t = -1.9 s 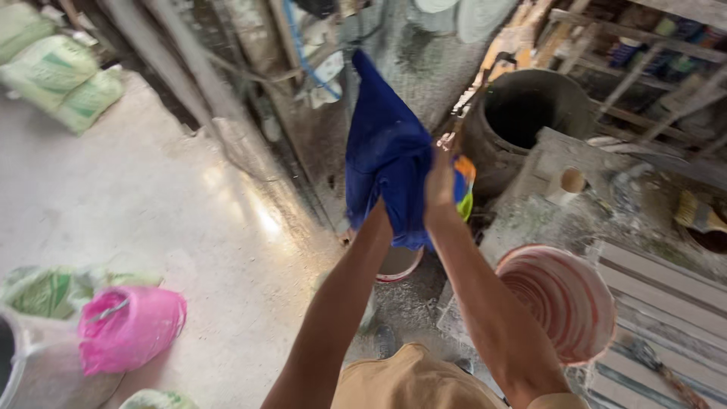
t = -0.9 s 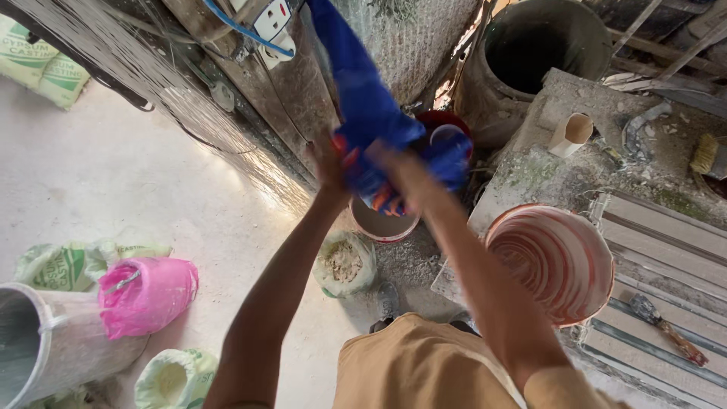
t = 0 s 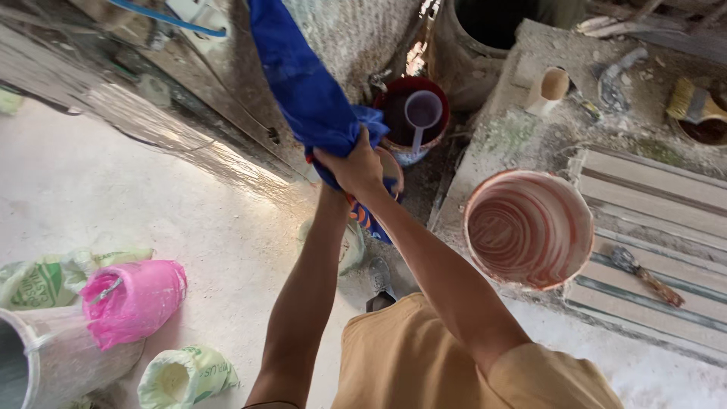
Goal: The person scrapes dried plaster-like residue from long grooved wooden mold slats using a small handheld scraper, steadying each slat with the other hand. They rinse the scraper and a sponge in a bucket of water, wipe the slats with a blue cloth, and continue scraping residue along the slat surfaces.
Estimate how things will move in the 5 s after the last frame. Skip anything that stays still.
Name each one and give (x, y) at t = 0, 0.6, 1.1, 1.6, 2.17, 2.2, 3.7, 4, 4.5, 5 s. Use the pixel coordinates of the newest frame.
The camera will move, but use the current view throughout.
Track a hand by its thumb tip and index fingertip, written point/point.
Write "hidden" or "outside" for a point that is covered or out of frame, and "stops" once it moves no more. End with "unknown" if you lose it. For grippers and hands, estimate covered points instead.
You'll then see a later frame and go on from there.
blue cloth: (318, 108) (311, 94) (356, 138) stops
orange plaster-streaked bucket: (527, 228) (527, 228) (527, 228) (548, 234) (523, 141) (523, 141) (515, 150) stops
small wooden-handled scraper: (644, 276) (644, 276) (644, 276) (644, 276) (644, 276) (644, 276) (565, 340) (558, 338) (556, 330) (560, 320)
left hand: (345, 128)/(341, 129) (360, 237)/(372, 237) (462, 307)/(450, 307) (483, 289)/(480, 282) (476, 180)/(474, 185) (476, 180)/(473, 185) (520, 309)/(503, 314) (544, 303)/(528, 299) (559, 317)/(541, 311) (566, 311)/(551, 305)
right hand: (318, 155)/(364, 129) (341, 171)/(373, 133) (626, 263)/(622, 259) (641, 327)/(633, 328) (638, 343)/(629, 341) (635, 343)/(626, 342) (532, 351)/(536, 327) (523, 347)/(529, 326) (518, 333)/(528, 318) (525, 324)/(533, 309)

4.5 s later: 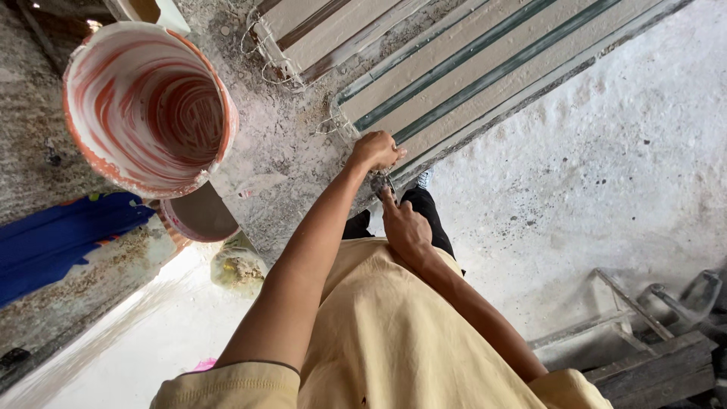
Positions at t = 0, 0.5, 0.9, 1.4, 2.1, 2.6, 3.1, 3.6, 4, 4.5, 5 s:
small wooden-handled scraper: (386, 192) (380, 182) (407, 174) (391, 169) (399, 156) (385, 168) (378, 165) (373, 174) (371, 166) (365, 159) (363, 150)
left hand: (408, 151)/(394, 160) (404, 144)/(391, 151) (388, 182)/(379, 190) (396, 184)/(390, 191) (388, 186)/(379, 152) (385, 182)/(379, 182) (357, 147)/(332, 133) (384, 118)/(374, 134) (394, 126)/(383, 139) stops
right hand: (383, 206)/(384, 182) (381, 194)/(379, 172) (408, 182)/(400, 169) (399, 179)/(389, 163) (397, 168)/(391, 153) (390, 179)/(381, 160) (383, 178)/(377, 158) (374, 188)/(370, 165) (371, 187)/(365, 165) (367, 183)/(362, 163) (365, 165)/(361, 147)

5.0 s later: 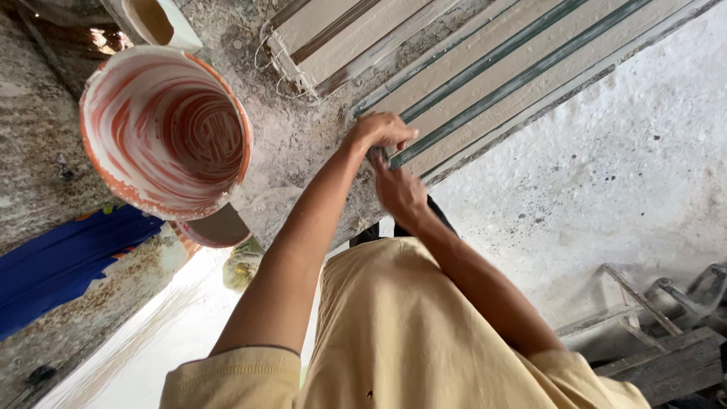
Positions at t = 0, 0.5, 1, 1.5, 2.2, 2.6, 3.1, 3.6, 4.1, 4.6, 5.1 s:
small wooden-handled scraper: (381, 161) (383, 157) (367, 151) (366, 152) (367, 136) (372, 150) (391, 212) (389, 220) (415, 220) (427, 224) (419, 208)
left hand: (413, 131)/(399, 148) (357, 138)/(347, 149) (385, 111)/(377, 124) (384, 114)/(379, 127) (384, 111)/(376, 122) (391, 103)/(381, 113) (371, 105)/(358, 107) (341, 154)/(339, 153) (374, 179)/(364, 172) (411, 186)/(390, 184) (418, 160)/(400, 167)
right hand: (380, 173)/(375, 154) (379, 169)/(374, 147) (373, 171)/(362, 149) (370, 168)/(359, 146) (367, 161)/(361, 141) (378, 175)/(368, 151) (378, 188)/(378, 183) (376, 185)/(383, 169) (408, 231)/(405, 210) (426, 241)/(425, 218) (417, 219)/(411, 202)

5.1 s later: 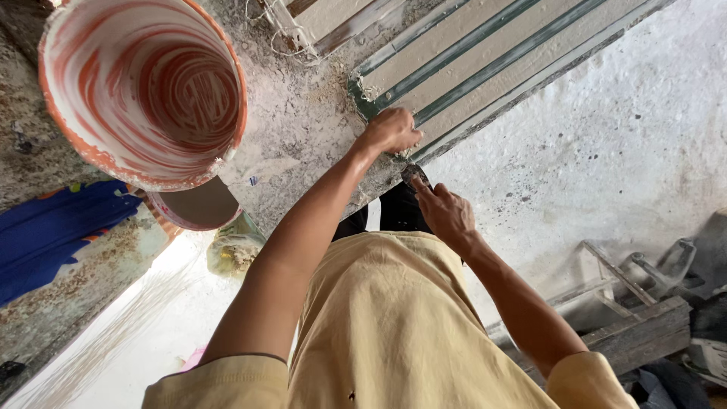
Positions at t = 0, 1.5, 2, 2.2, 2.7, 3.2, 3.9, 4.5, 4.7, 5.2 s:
small wooden-handled scraper: (419, 183) (478, 167) (548, 83) (477, 127) (472, 101) (466, 109) (405, 154) (399, 166) (419, 175) (427, 135)
left hand: (419, 132)/(401, 139) (400, 137)/(385, 143) (369, 158)/(359, 154) (372, 169)/(359, 165) (376, 150)/(334, 140) (383, 141)/(377, 151) (379, 118)/(357, 104) (373, 119)/(353, 106) (368, 138)/(352, 123) (369, 147)/(358, 132)
right hand: (417, 195)/(410, 177) (476, 175)/(480, 158) (513, 96)/(516, 85) (460, 135)/(450, 117) (464, 107)/(462, 101) (446, 110)/(443, 109) (401, 153)/(405, 163) (392, 167)/(398, 170) (412, 182)/(408, 156) (436, 142)/(428, 119)

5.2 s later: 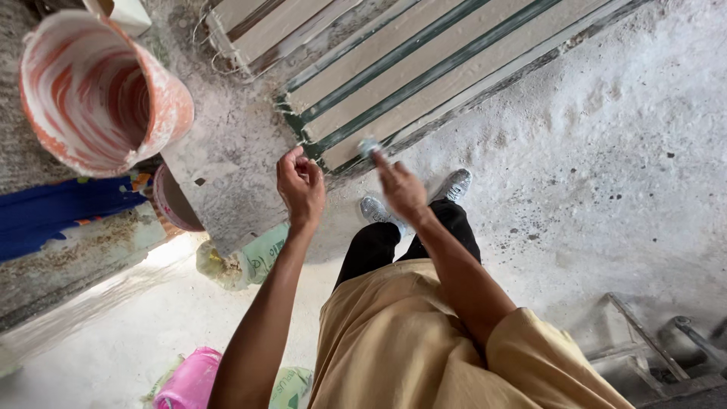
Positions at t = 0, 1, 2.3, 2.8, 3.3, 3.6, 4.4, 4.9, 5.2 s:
small wooden-handled scraper: (374, 156) (579, 58) (449, 115) (567, 39) (606, 35) (624, 18) (557, 45) outside outside
left hand: (312, 163)/(302, 149) (361, 116)/(328, 101) (405, 69)/(365, 56) (409, 75)/(369, 57) (399, 82)/(362, 62) (388, 83)/(349, 67) (384, 84)/(337, 71) (415, 59)/(393, 78) outside
right hand: (383, 163)/(374, 140) (575, 69)/(573, 46) (474, 115)/(464, 102) (569, 53)/(571, 27) (607, 49)/(605, 26) (623, 32)/(618, 20) (585, 56)/(573, 41) outside outside

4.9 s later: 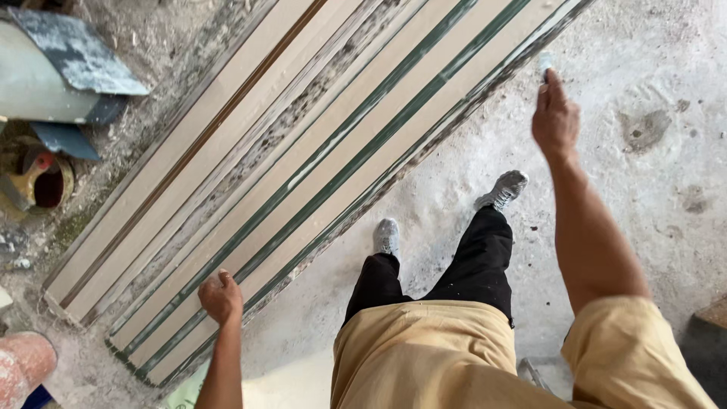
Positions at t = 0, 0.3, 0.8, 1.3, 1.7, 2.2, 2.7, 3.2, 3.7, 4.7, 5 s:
small wooden-handled scraper: (548, 72) (427, 140) outside outside outside outside outside outside outside outside outside
left hand: (225, 266)/(217, 277) (303, 183)/(286, 179) (453, 86)/(423, 70) outside/(463, 5) (492, 28)/(439, 33) outside outside outside outside outside outside
right hand: (532, 87)/(532, 73) (445, 145)/(433, 127) outside outside outside outside outside outside outside outside outside

